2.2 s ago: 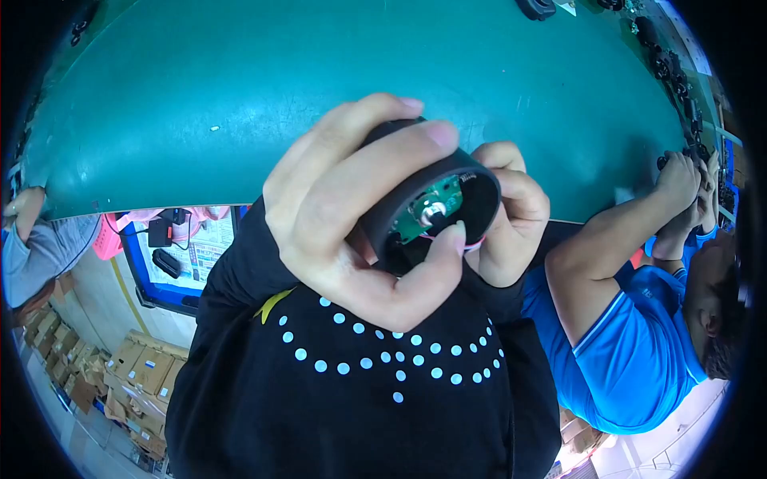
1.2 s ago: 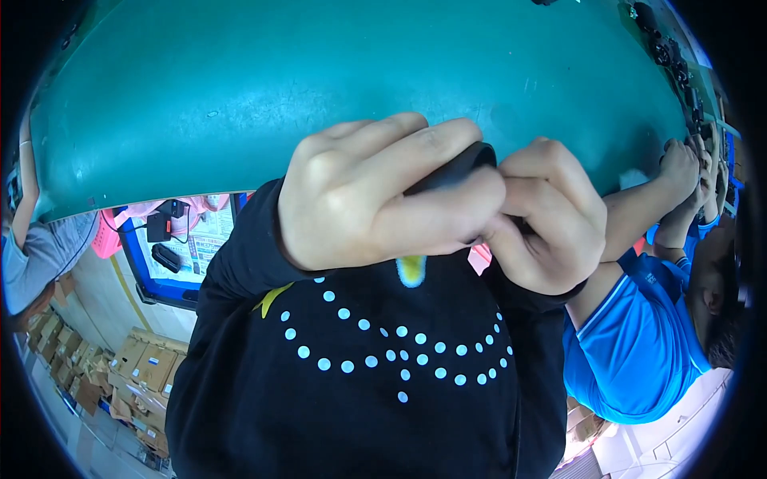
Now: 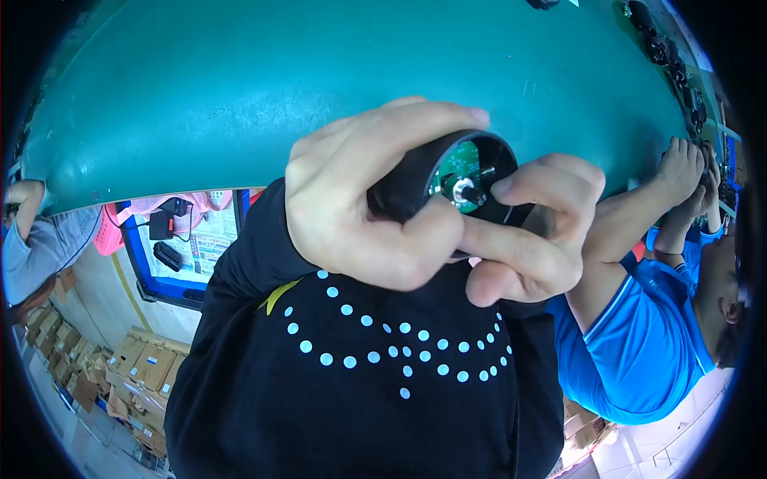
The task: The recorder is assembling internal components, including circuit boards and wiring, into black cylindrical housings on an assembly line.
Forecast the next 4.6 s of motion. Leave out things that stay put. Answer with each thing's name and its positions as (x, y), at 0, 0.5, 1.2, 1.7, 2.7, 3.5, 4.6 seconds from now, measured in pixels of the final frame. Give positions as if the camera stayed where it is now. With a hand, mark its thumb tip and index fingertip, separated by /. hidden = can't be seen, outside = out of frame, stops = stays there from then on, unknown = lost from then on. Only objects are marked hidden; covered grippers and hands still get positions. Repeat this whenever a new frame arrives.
black cylindrical housing with wired circuit boards: (446, 188) (412, 380) hidden hidden hidden hidden hidden
black cylindrical housing with wired circuit boards: hidden hidden hidden hidden (321, 234) (394, 182) (423, 178)
left hand: (407, 214)/(459, 133) (404, 334)/(716, 183) unknown
right hand: (459, 328)/(444, 233) outside/(443, 341) unknown

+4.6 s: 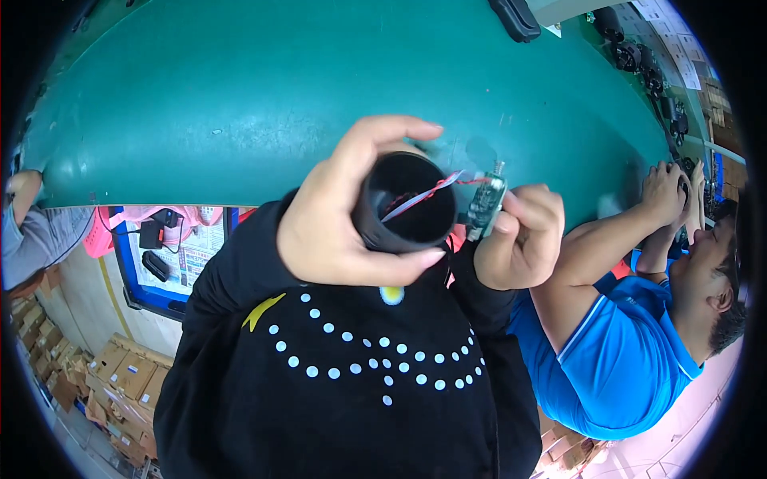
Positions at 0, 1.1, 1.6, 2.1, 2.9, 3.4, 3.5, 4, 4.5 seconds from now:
black cylindrical housing with wired circuit boards: (404, 202) (422, 230) (419, 215) (427, 227) (412, 223) (411, 225) (415, 227) (402, 220) (407, 253)
left hand: (418, 250)/(438, 131) (415, 255)/(435, 179) (422, 235)/(430, 163) (433, 243)/(456, 191) (398, 222)/(428, 169) (396, 234)/(428, 176) (401, 231)/(430, 175) (389, 241)/(412, 156) (381, 264)/(408, 192)
right hand: (485, 205)/(494, 195) (501, 266)/(491, 227) (480, 260)/(482, 232) (441, 250)/(447, 230) (406, 215)/(413, 203) (401, 229)/(407, 213) (401, 224)/(408, 212) (408, 259)/(441, 219) (426, 268)/(465, 226)

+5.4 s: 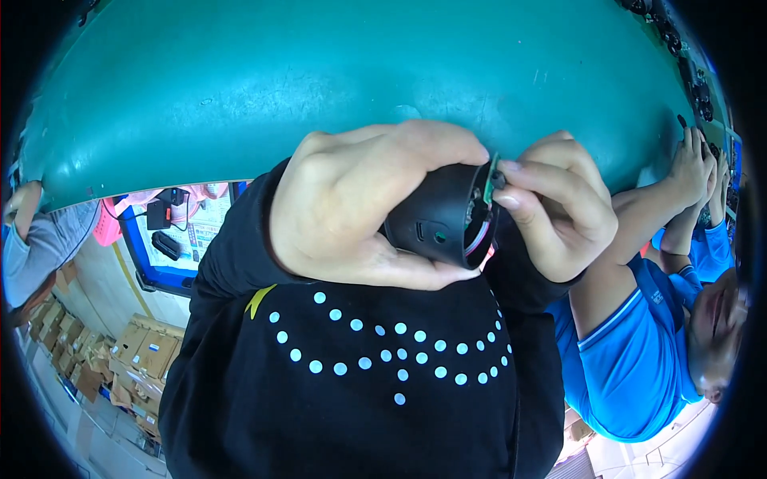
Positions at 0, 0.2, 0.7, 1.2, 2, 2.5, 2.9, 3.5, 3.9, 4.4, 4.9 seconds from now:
black cylindrical housing with wired circuit boards: (440, 213) (439, 197) (439, 214) (447, 219) (451, 211) (441, 221) (442, 209) (439, 200) (445, 202) (447, 205) (456, 206)
left hand: (446, 248)/(477, 140) (448, 222)/(478, 144) (449, 220)/(476, 161) (449, 222)/(479, 163) (403, 234)/(472, 156) (399, 257)/(458, 163) (409, 228)/(457, 149) (466, 248)/(448, 196) (472, 228)/(445, 209) (415, 258)/(471, 161) (409, 244)/(479, 166)
right hand: (494, 192)/(501, 171) (507, 193)/(511, 175) (479, 218)/(472, 206) (470, 229)/(473, 217) (469, 268)/(501, 198) (479, 345)/(473, 251) (452, 267)/(452, 242) (444, 230)/(445, 240) (449, 233)/(454, 240) (461, 234)/(471, 240) (474, 249)/(484, 226)

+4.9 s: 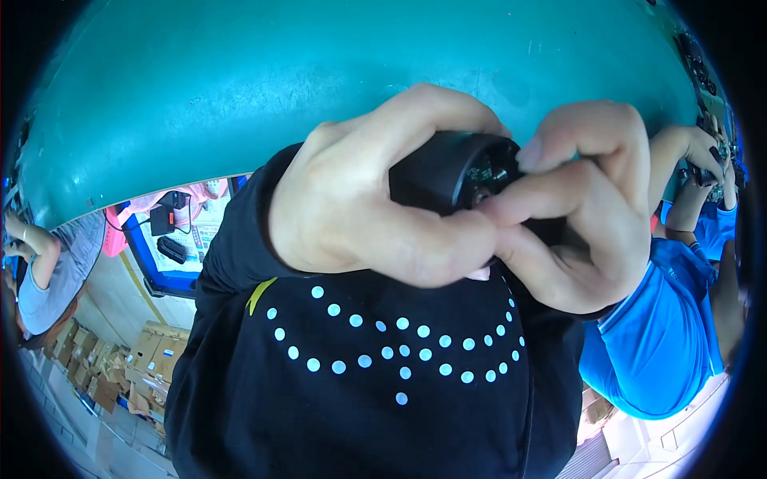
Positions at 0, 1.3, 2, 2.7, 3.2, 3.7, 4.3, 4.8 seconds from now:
black cylindrical housing with wired circuit boards: (453, 177) (468, 99) (448, 112) (435, 105) (454, 101) (374, 45) hidden hidden

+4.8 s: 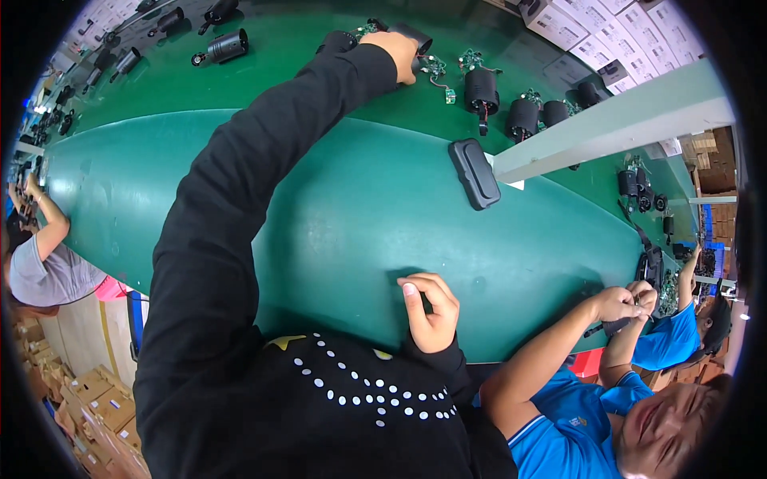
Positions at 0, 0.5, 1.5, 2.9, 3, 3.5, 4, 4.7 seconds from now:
black cylindrical housing with wired circuit boards: (386, 69) (301, 318) (341, 333) (373, 344) (372, 339) (376, 353) (377, 352) (386, 336)
left hand: (413, 74)/(404, 51) (268, 395)/(295, 372) (320, 387)/(334, 363) (353, 374)/(351, 355) (355, 376)/(351, 356) (354, 374)/(353, 358) (358, 370)/(351, 359) (365, 362)/(362, 358)
right hand: (405, 290)/(402, 284) (365, 376)/(362, 365) (365, 357)/(367, 365) (372, 356)/(366, 357) (375, 356)/(370, 356) (380, 384)/(384, 375) (363, 394)/(369, 384) (352, 367)/(359, 366)

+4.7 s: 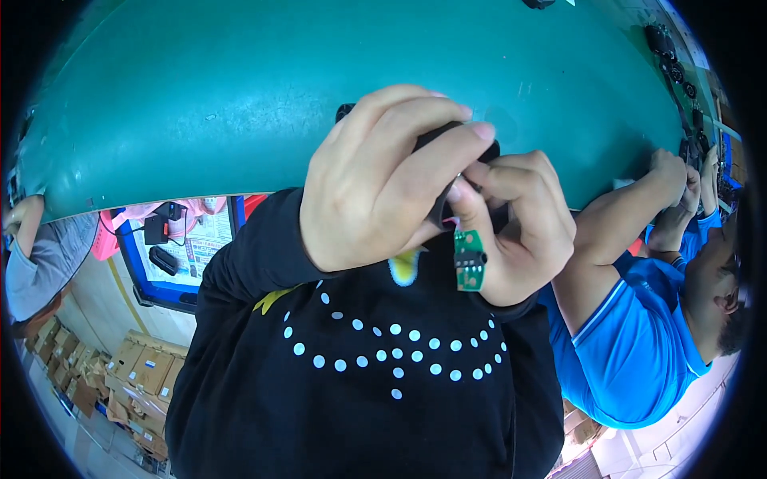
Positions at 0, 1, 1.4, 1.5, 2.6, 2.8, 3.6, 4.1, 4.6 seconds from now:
black cylindrical housing with wired circuit boards: (449, 168) (428, 190) (425, 183) (424, 181) (415, 134) (404, 143) (436, 193) (450, 195) (442, 205)
left hand: (464, 173)/(480, 130) (439, 210)/(463, 130) (437, 210)/(461, 130) (436, 208)/(455, 127) (435, 178)/(390, 34) (425, 169)/(378, 53) (448, 203)/(482, 147) (445, 204)/(483, 146) (391, 225)/(446, 140)
right hand: (434, 186)/(460, 175) (437, 206)/(458, 181) (435, 203)/(456, 173) (435, 201)/(451, 170) (512, 183)/(559, 152) (474, 168)/(495, 136) (466, 192)/(470, 185) (466, 221)/(472, 212) (458, 327)/(463, 249)

